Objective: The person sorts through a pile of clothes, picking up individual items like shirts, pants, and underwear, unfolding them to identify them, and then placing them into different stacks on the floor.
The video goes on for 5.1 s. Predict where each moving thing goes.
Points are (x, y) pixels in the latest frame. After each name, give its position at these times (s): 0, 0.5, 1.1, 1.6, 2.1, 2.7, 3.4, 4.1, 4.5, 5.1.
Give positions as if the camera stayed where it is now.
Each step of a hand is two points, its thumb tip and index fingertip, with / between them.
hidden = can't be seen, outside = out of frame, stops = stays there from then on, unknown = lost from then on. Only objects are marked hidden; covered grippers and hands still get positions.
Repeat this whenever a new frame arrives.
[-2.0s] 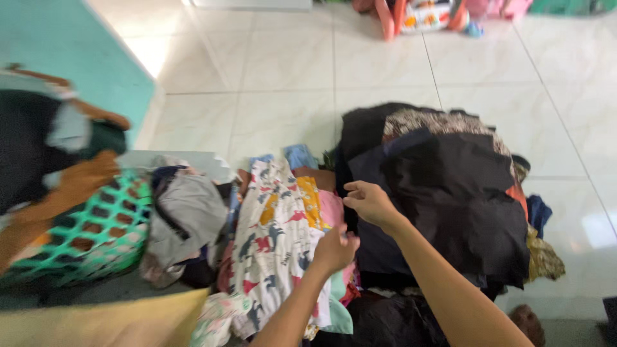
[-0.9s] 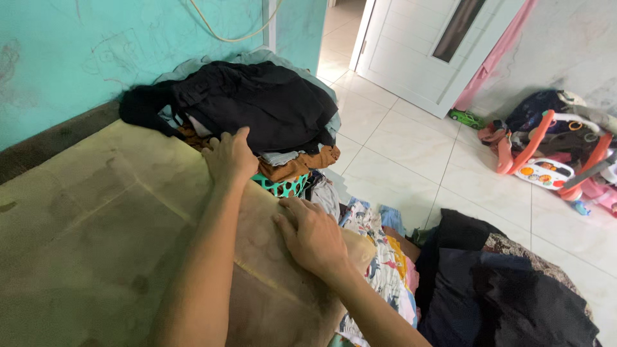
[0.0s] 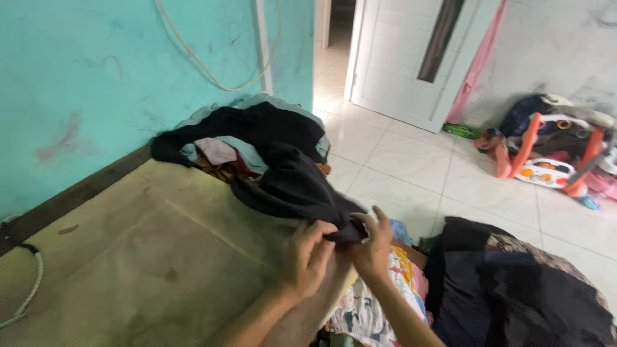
black shorts: (294, 190) (454, 309) outside outside outside stops
black ribbed top: (246, 125) (246, 125) (246, 125) (246, 125) (246, 125) (246, 125) (262, 132) (277, 175) (396, 227) (540, 220)
left hand: (330, 238)/(333, 230) (428, 263)/(427, 257) (466, 340)/(470, 336) outside (385, 272)/(384, 256) (288, 173)/(283, 164) (284, 166)/(284, 157) (309, 208)/(308, 195) (381, 208)/(386, 201) (560, 145)/(567, 124)
right hand: (349, 231)/(361, 205) (539, 340)/(517, 312) outside outside outside/(416, 330) (274, 236)/(282, 210) (272, 214)/(280, 207) (319, 220)/(349, 198) (449, 235)/(449, 220) outside

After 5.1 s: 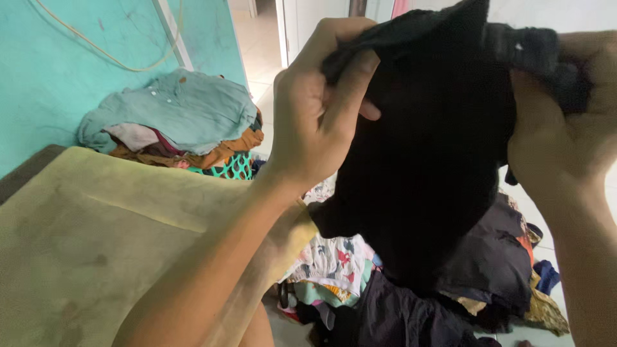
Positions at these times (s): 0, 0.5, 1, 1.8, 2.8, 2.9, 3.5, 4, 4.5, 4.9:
black ribbed top: (424, 145) (369, 200) (346, 192) (362, 163) (414, 187) (412, 195) (391, 225) (356, 241) (340, 219) (316, 207)
left hand: (364, 62)/(373, 43) (344, 158)/(341, 157) (321, 167)/(319, 164) (348, 150)/(339, 136) (356, 179)/(342, 158) (352, 198)/(344, 159) (275, 198)/(279, 186) (304, 193)/(309, 189) (309, 165)/(304, 146) (273, 153)/(271, 142)
right hand: (521, 83)/(532, 77) (404, 168)/(409, 158) (372, 169)/(370, 164) (379, 138)/(372, 133) (505, 160)/(503, 152) (510, 159)/(501, 156) (534, 205)/(524, 207) (422, 198)/(421, 206) (362, 188)/(364, 183) (300, 175)/(300, 169)

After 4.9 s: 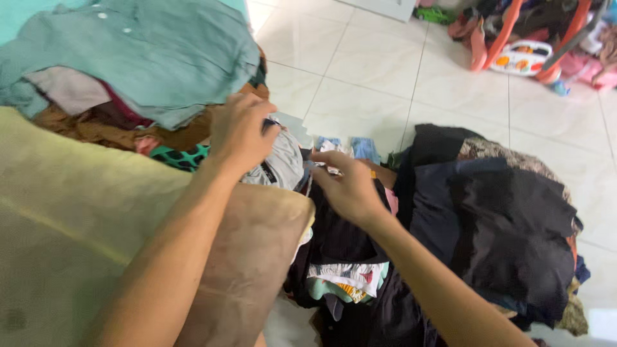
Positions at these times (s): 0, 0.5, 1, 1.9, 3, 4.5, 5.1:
pale teal button shirt: (145, 58) (136, 56) (142, 53) (149, 151) (334, 309) outside outside
left hand: (275, 128)/(273, 111) (184, 103)/(178, 102) (172, 96)/(175, 93) (255, 245)/(253, 232) outside/(374, 306) outside (327, 311)/(342, 286)
right hand: (313, 170)/(314, 158) (209, 185)/(213, 172) (210, 184)/(216, 174) (269, 214)/(253, 176) outside/(347, 326) outside outside

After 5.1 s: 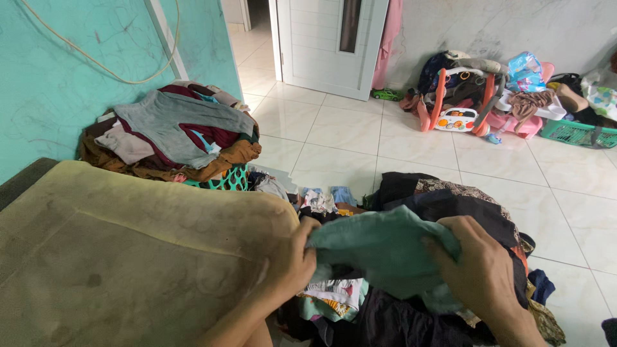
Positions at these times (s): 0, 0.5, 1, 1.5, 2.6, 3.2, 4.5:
pale teal button shirt: (386, 253) (384, 277) (416, 232) (374, 135) (332, 246) (341, 259) (306, 226)
left hand: (309, 248)/(317, 233) (320, 241)/(319, 240) (321, 196)/(329, 195) (312, 116)/(315, 110) (308, 208)/(304, 201) (306, 193)/(304, 185) (194, 155)/(161, 149)
right hand: (433, 240)/(438, 225) (482, 248)/(470, 239) (544, 185)/(537, 175) (441, 136)/(440, 125) (346, 236)/(346, 225) (360, 253)/(366, 244) (200, 165)/(200, 153)

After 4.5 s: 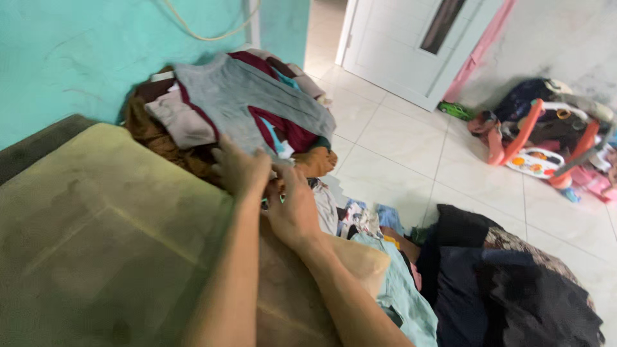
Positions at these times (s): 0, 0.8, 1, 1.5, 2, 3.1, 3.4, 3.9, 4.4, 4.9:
small gray pants: (241, 96) (235, 97) (239, 93) (242, 109) (248, 153) (405, 261) outside outside outside (571, 221)
left hand: (259, 148)/(220, 130) (263, 156)/(259, 154) (262, 148)/(258, 137) (258, 155)/(253, 143) (225, 157)/(214, 145) (412, 310)/(433, 285) outside/(522, 324) outside (602, 323)/(575, 311) (494, 197)/(506, 187)
right hand: (275, 176)/(278, 159) (271, 191)/(280, 175) (268, 195)/(287, 165) (265, 201)/(269, 186) (243, 276)/(245, 246) (412, 275)/(409, 252) (529, 342)/(501, 325) outside outside (574, 264)/(566, 243)

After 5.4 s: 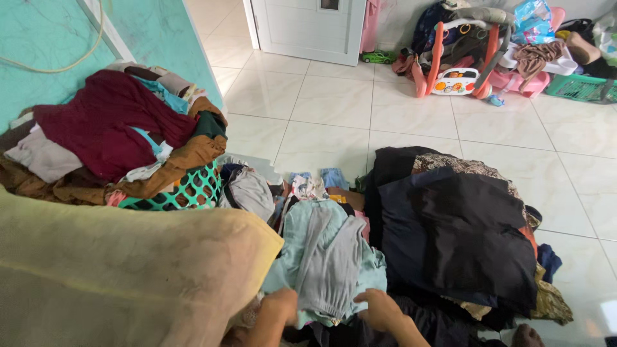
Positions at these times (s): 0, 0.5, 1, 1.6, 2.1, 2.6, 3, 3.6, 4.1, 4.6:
small maroon pants: (111, 123) (111, 123) (111, 123) (105, 122) (112, 119) (126, 161) (175, 188) (277, 201) (320, 323) (400, 272)
left hand: (291, 315)/(290, 304) (298, 235)/(300, 219) (156, 193)/(164, 182) (118, 166)/(110, 176) (115, 169)/(120, 165) (169, 219)/(170, 208) (158, 239)/(139, 206) (166, 234)/(162, 221) (326, 303)/(322, 275) (351, 247)/(345, 219)
right hand: (361, 312)/(356, 298) (313, 258)/(312, 235) (181, 238)/(185, 205) (131, 228)/(153, 211) (132, 226)/(156, 213) (158, 228)/(165, 200) (204, 217)/(195, 221) (360, 180)/(354, 176) (372, 294)/(348, 269) (510, 228)/(505, 215)

